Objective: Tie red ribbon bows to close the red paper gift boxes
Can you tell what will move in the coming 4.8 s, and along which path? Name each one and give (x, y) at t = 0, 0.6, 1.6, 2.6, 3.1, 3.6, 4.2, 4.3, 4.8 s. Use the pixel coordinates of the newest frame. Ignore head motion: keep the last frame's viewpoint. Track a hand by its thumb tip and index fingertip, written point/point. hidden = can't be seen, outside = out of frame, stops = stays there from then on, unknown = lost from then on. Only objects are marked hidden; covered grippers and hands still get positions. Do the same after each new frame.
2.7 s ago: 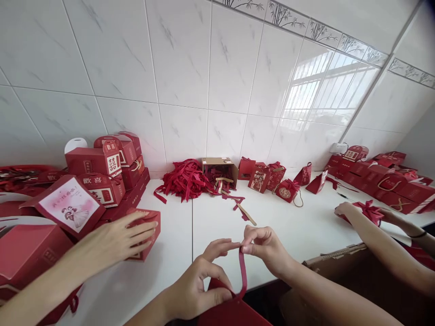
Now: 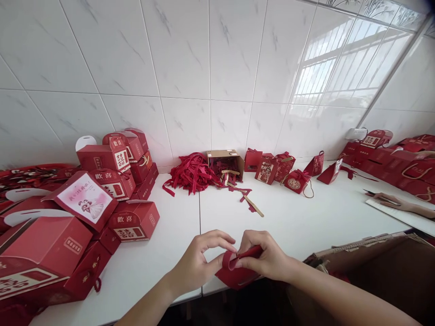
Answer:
red tapered gift box with ribbon loop: (240, 269) (239, 270) (235, 243) (230, 259) (227, 257) (287, 161) (306, 164) stops
left hand: (229, 253)/(238, 252) (235, 250)/(241, 251) (229, 272)/(241, 273) (224, 253)/(230, 242) (222, 253)/(225, 244) (188, 257)/(188, 242) (190, 261)/(193, 246) (189, 259)/(191, 244) (151, 217)/(134, 207)
right hand: (235, 266)/(243, 261) (234, 261)/(241, 253) (244, 267)/(243, 264) (237, 252)/(239, 252) (235, 259)/(233, 244) (286, 188)/(274, 190) (259, 249)/(254, 244) stops

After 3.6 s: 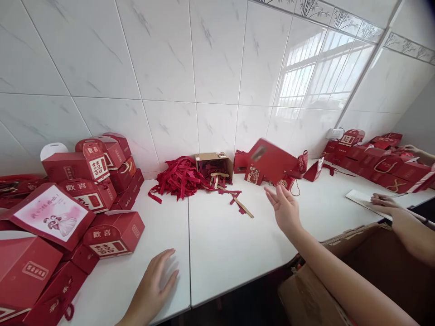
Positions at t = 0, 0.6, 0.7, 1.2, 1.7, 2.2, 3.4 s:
red tapered gift box with ribbon loop: (273, 162) (291, 164) stops
red square gift box with rounded flaps: (115, 234) (115, 234) (115, 234) (116, 232) (187, 267) (188, 268) (192, 270)
left hand: (175, 269)/(175, 253) (178, 273)/(181, 256) (177, 271)/(179, 255) (133, 230)/(112, 220) (180, 289)/(185, 262) (188, 288)/(173, 261) (185, 284)/(184, 258)
right hand: (271, 189)/(261, 192) (249, 253)/(244, 247) (249, 253)/(244, 247) (249, 253)/(241, 247) (250, 255)/(242, 248) (221, 222)/(218, 219) (232, 178)/(228, 174)

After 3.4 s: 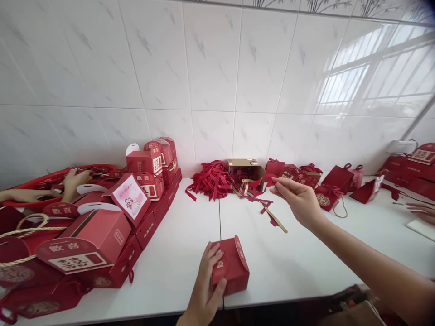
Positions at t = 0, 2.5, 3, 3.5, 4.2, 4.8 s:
red square gift box with rounded flaps: (230, 265) (238, 254) (238, 254) (238, 254) (246, 267) (248, 266)
long red ribbon: (262, 182) (229, 310) (233, 286) (280, 299) (276, 269) (273, 268)
right hand: (277, 184)/(271, 180) (281, 314)/(280, 321) (299, 237)/(307, 245) (273, 240)/(280, 242) (266, 250)/(273, 258) (265, 253)/(271, 262)

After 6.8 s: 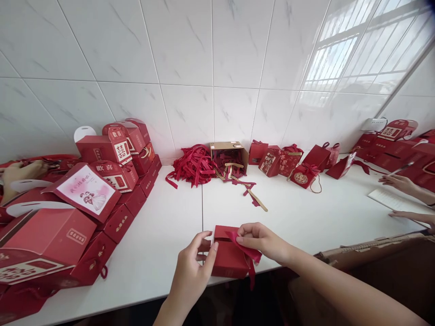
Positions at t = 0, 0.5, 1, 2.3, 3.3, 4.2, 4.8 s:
red square gift box with rounded flaps: (230, 253) (230, 252) (232, 253) (238, 257) (224, 251) (223, 255) (223, 257)
long red ribbon: (249, 251) (248, 251) (246, 253) (243, 257) (232, 243) (220, 247) (222, 245)
left hand: (216, 244)/(214, 234) (221, 236)/(211, 222) (224, 242)/(220, 228) (226, 241)/(222, 256) (213, 239)/(209, 239) (199, 244)/(195, 248) (192, 272)/(198, 270)
right hand: (235, 239)/(240, 245) (236, 239)/(241, 245) (234, 242)/(240, 247) (232, 241)/(237, 250) (232, 235)/(242, 233) (237, 240)/(249, 235) (251, 272)/(250, 271)

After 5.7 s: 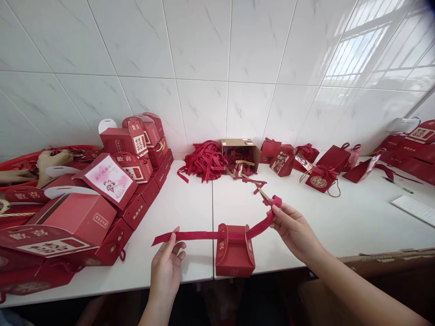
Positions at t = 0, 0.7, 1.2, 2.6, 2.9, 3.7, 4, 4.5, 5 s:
long red ribbon: (235, 235) (237, 241) (242, 243) (237, 219) (241, 211) (232, 242) (230, 241) (232, 242) (235, 247)
left hand: (176, 233)/(177, 228) (200, 191)/(204, 188) (224, 184)/(219, 178) (234, 207)/(236, 190) (229, 213)/(238, 191) (211, 234)/(209, 231) (223, 241)/(221, 232) (227, 241)/(220, 232) (227, 244)/(210, 251)
right hand: (275, 206)/(270, 205) (285, 201)/(280, 201) (286, 196)/(279, 197) (254, 220)/(241, 219) (261, 217)/(248, 209) (253, 240)/(252, 229) (242, 259)/(232, 229) (242, 264)/(239, 236) (251, 250)/(261, 240)

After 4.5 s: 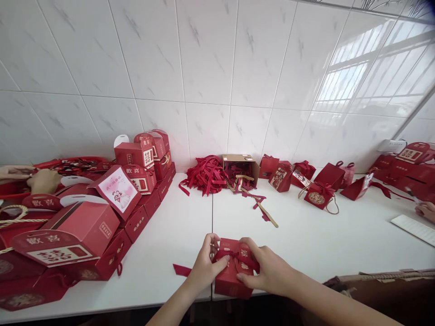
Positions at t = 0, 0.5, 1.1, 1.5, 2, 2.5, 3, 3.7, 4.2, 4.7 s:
red square gift box with rounded flaps: (234, 268) (236, 273) (239, 288) (252, 281) (261, 279) (254, 271) (250, 271) (247, 267) (258, 279) (252, 284)
long red ribbon: (233, 256) (235, 260) (237, 267) (249, 249) (253, 250) (248, 245) (244, 247) (240, 247) (252, 248) (251, 250)
left hand: (228, 254)/(221, 245) (228, 257)/(211, 265) (222, 290)/(214, 287) (241, 260)/(242, 255) (235, 249)/(238, 244) (239, 248)/(236, 254) (235, 248)/(224, 261) (226, 260)/(220, 265) (249, 253)/(254, 251) (245, 258)/(253, 254)
right hand: (243, 279)/(240, 250) (252, 264)/(261, 255) (259, 272)/(273, 265) (258, 239)/(255, 245) (255, 239)/(253, 247) (253, 239)/(251, 249) (256, 233)/(270, 253) (262, 239)/(263, 248) (254, 247)/(256, 257) (254, 258)/(254, 261)

